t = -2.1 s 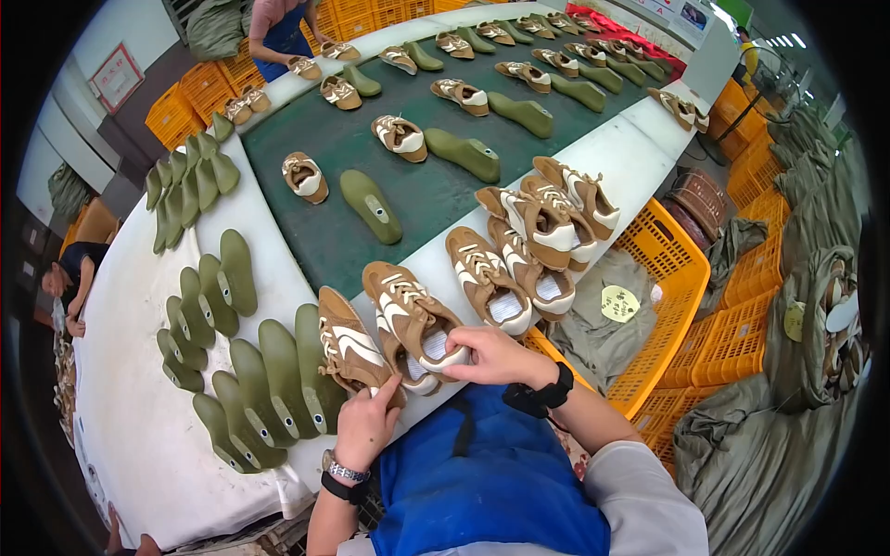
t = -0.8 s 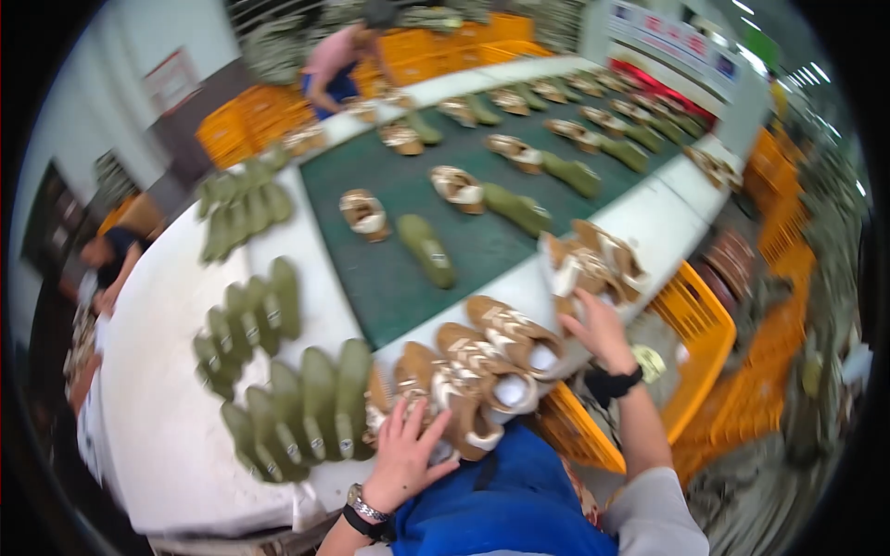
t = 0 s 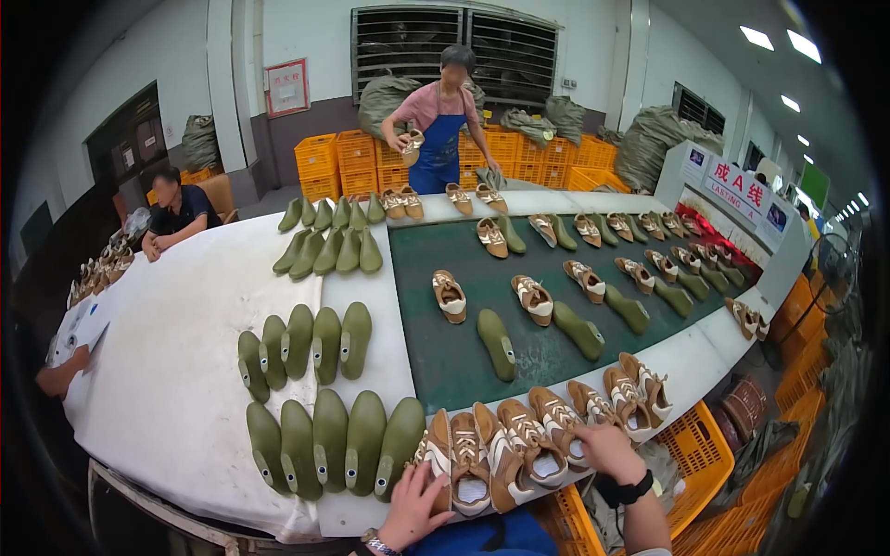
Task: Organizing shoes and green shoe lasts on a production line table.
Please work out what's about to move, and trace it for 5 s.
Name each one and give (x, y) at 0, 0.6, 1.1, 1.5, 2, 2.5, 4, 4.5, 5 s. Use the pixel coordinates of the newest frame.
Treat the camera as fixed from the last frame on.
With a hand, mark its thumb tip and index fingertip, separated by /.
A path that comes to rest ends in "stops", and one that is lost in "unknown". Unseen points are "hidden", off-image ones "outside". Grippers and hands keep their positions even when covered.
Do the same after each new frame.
brown and white sneaker: (435, 453) (431, 464) (432, 454) (434, 452) (445, 448) (417, 437) (410, 441) (396, 431) (331, 445)
left hand: (451, 514)/(444, 476) (380, 493)/(349, 463) (437, 503)/(429, 476) (428, 481)/(414, 458) (437, 482)/(423, 449) (408, 464)/(401, 446) (400, 466)/(408, 457) (401, 474)/(371, 432) (345, 482)/(353, 452)
right hand: (582, 445)/(572, 435) (448, 514)/(437, 504) (434, 481)/(433, 460) (430, 488)/(429, 464) (468, 483)/(468, 450) (429, 472)/(426, 442) (440, 493)/(435, 471) (424, 509)/(429, 495) (413, 515)/(400, 492)

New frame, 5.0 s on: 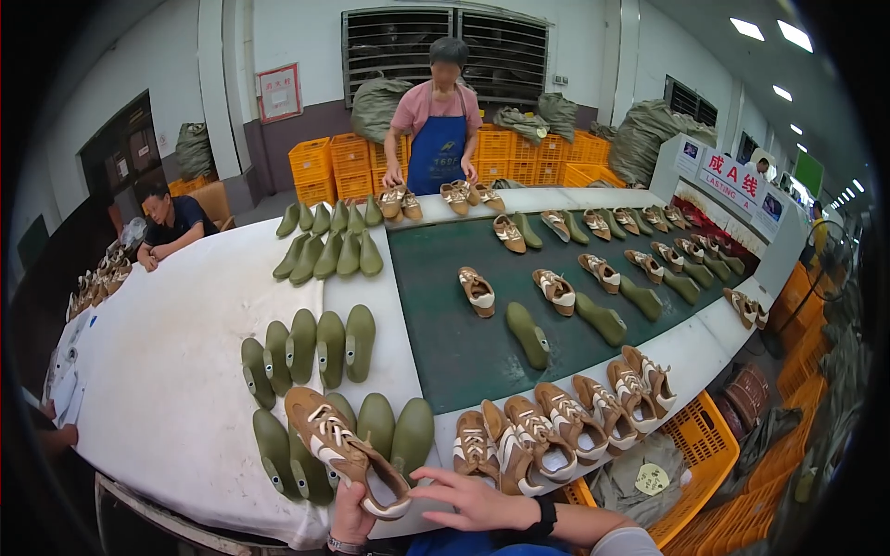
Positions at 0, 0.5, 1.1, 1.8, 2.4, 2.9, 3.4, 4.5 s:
brown and white sneaker: (342, 450) (302, 457) (286, 466) (301, 456) (292, 460) (281, 448) (259, 437) (559, 424)
green shoe last: (412, 438) (399, 445) (425, 395) (432, 352) (460, 347) stops
brown and white sneaker: (391, 203) (391, 203) (391, 203) (391, 203) (364, 310) (354, 299) (369, 304) (686, 463)
brown and white sneaker: (410, 203) (410, 203) (410, 203) (410, 203) (397, 321) (386, 322) (400, 329) (719, 449)
left hand: (358, 487)/(364, 456) (328, 482)/(314, 457) (313, 491)/(316, 475) (325, 484)/(321, 457) (320, 488)/(327, 478) (317, 486)/(323, 486) (309, 483)/(314, 480) (556, 427)/(539, 395)
right hand: (428, 516)/(414, 493) (402, 492)/(399, 467) (435, 383)/(434, 390) (439, 372)/(434, 363) (383, 308)/(398, 284) (369, 308)/(375, 284) (387, 297)/(387, 287) (704, 460)/(701, 442)

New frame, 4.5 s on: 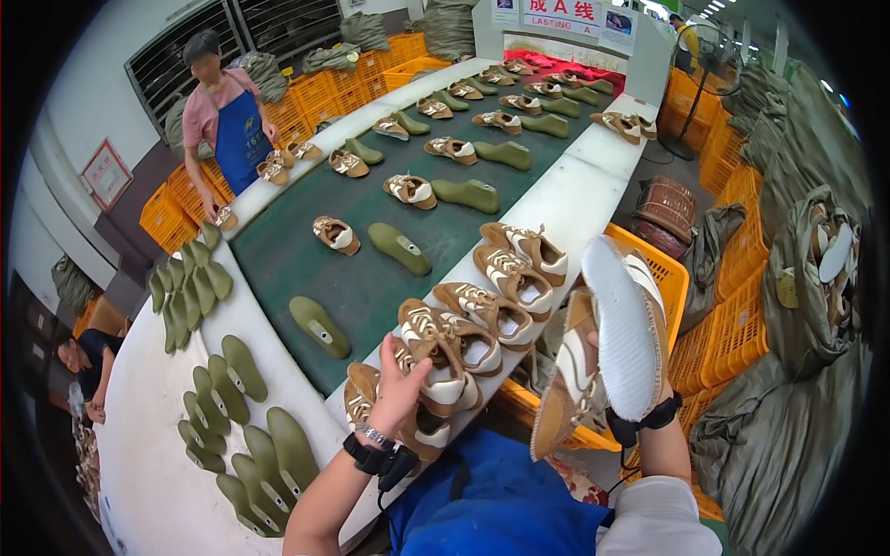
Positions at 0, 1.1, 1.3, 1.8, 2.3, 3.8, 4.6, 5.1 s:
brown and white sneaker: (431, 354) (317, 478) (325, 453) hidden hidden hidden (321, 449) (321, 449)
brown and white sneaker: (567, 375) (211, 435) (212, 449) (242, 449) (239, 459) (251, 464) (265, 339) (283, 293)
brown and white sneaker: (626, 327) hidden hidden (418, 364) stops
left hand: (426, 361)/(396, 333) (333, 484)/(343, 469) (335, 455)/(312, 446) (342, 472)/(283, 441) (301, 475)/(277, 464) (288, 476)/(262, 452) (318, 489)/(284, 477) (325, 492)/(292, 481)
right hand: (619, 335)/(606, 312) (344, 415)/(360, 424) (354, 434)/(348, 431) (347, 492)/(350, 488) (329, 465)/(300, 451) (322, 459)/(299, 435) (307, 340)/(304, 318) (309, 304)/(295, 294)

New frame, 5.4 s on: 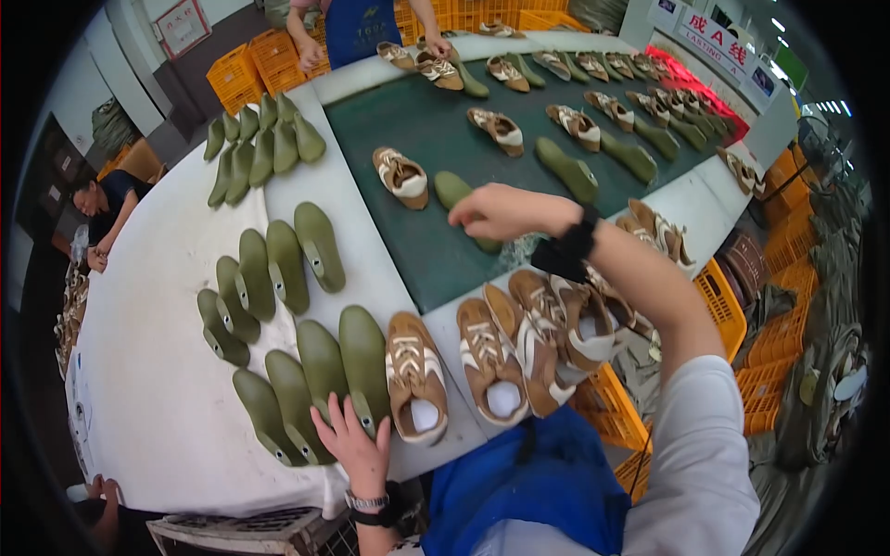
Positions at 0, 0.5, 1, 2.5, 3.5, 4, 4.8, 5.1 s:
brown and white sneaker: (416, 375) (416, 380) (408, 393) (440, 454) (458, 480) (449, 481) (426, 417) (418, 423)
left hand: (385, 423)/(346, 400) (428, 417)/(413, 400) (426, 430)/(411, 419) (443, 451)/(443, 437) (443, 461)/(437, 445) (416, 488)/(409, 485) (417, 452)/(407, 436) (406, 457)/(400, 442)
right hand: (473, 230)/(456, 221) (511, 430)/(499, 420) (452, 423)/(434, 405) (450, 452)/(436, 429) (450, 460)/(445, 453) (448, 467)/(444, 464) (442, 439)/(429, 416) (448, 436)/(427, 427)

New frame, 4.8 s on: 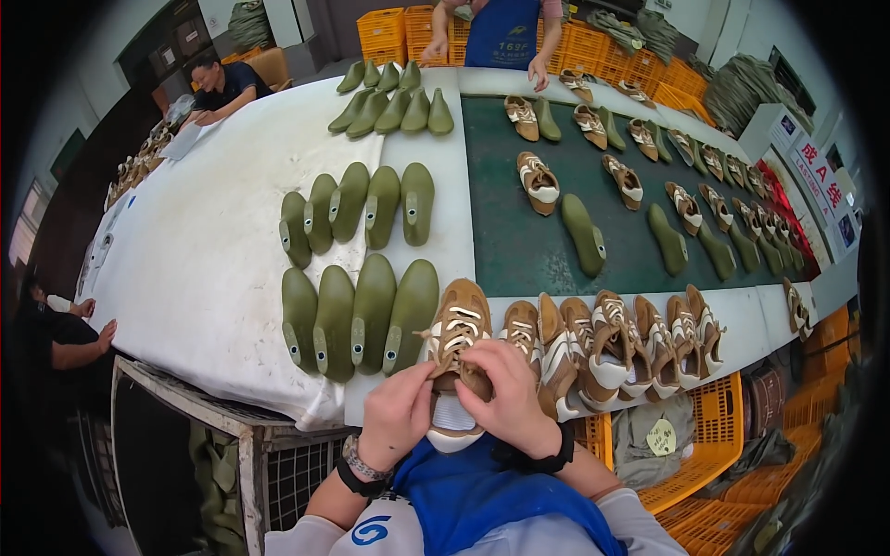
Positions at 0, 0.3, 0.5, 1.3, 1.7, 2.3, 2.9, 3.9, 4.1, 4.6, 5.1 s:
brown and white sneaker: (459, 354) (451, 353) (451, 345) (454, 342) (460, 358) (456, 338) (617, 342) (526, 258) (470, 268) hidden hidden
green shoe last: (412, 314) (412, 314) (412, 314) (412, 314) (412, 314) (412, 314) (438, 300) (525, 232) stops
left hand: (431, 385)/(433, 365) (422, 382)/(426, 365) (423, 381)/(424, 365) (430, 381)/(450, 353) (433, 394)/(455, 383) (417, 357)/(395, 317) (424, 305)/(416, 277) (473, 297)/(476, 272) (417, 333)/(428, 318) (383, 332)/(408, 309) (354, 307)/(367, 286)
right hand: (459, 384)/(462, 355) (466, 382)/(457, 361) (467, 383)/(457, 363) (482, 374)/(489, 344) (495, 375)/(507, 353) (463, 420)/(474, 391) (628, 434)/(638, 407) (522, 418)/(540, 389) (468, 426)/(492, 397) (445, 425)/(464, 410) (446, 441)/(472, 427)

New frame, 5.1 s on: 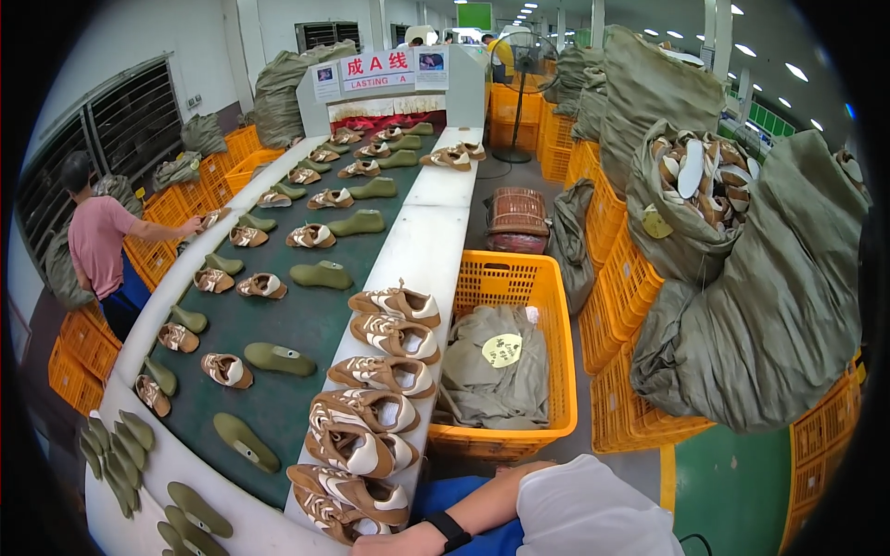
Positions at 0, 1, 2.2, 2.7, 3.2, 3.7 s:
brown and white sneaker: hidden (271, 492) (203, 421) stops
green shoe last: (246, 442) (246, 442) (250, 425) stops
right hand: outside (304, 508)/(295, 482) (269, 432)/(256, 414) (252, 497)/(228, 492) (460, 533)/(441, 532) (485, 424)/(497, 401)

